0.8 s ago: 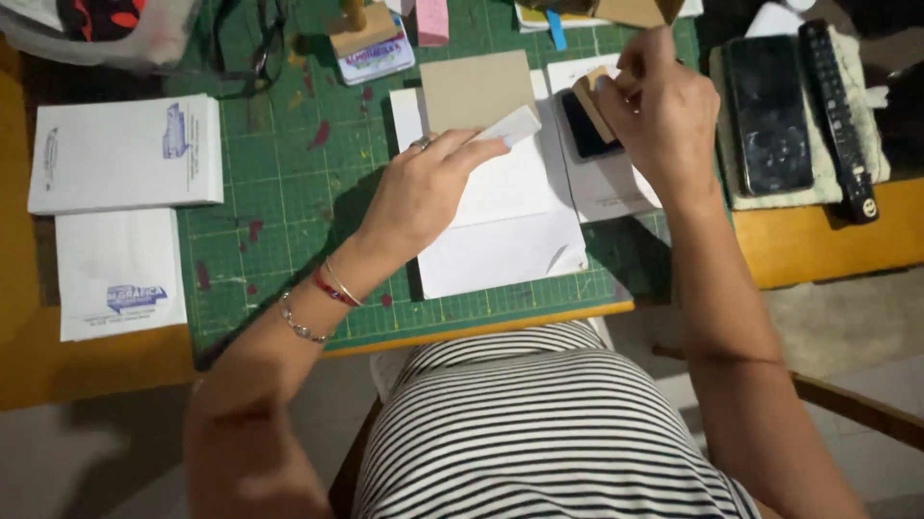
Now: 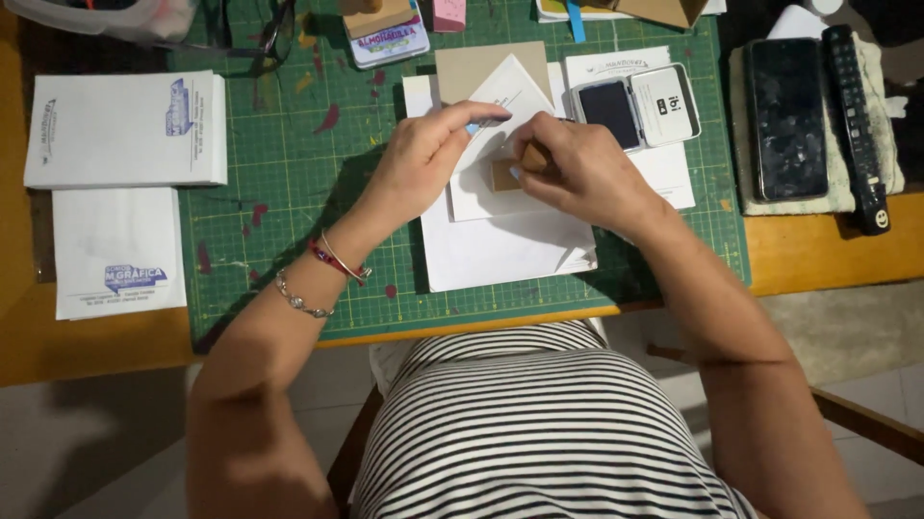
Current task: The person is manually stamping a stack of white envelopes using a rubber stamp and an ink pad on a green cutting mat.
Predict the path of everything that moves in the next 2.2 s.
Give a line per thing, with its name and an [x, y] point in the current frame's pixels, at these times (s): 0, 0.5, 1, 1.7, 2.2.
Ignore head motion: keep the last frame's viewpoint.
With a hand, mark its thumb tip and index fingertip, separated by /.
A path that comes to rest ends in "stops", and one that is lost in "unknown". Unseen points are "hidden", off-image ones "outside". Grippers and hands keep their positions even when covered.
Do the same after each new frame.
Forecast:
wooden rubber stamp: [521, 169] [524, 168] [639, 89] [614, 104] [617, 105]
white envelope with pointed flap: [501, 150] [504, 151] [510, 160] [513, 166] [514, 169]
left hand: [463, 131]/[504, 110] [462, 134]/[510, 119] [482, 148]/[515, 145] [482, 159]/[522, 146] [502, 197]/[526, 149]
right hand: [521, 171]/[522, 150] [519, 180]/[522, 150] [646, 62]/[672, 59] [619, 76]/[639, 79] [624, 71]/[643, 75]

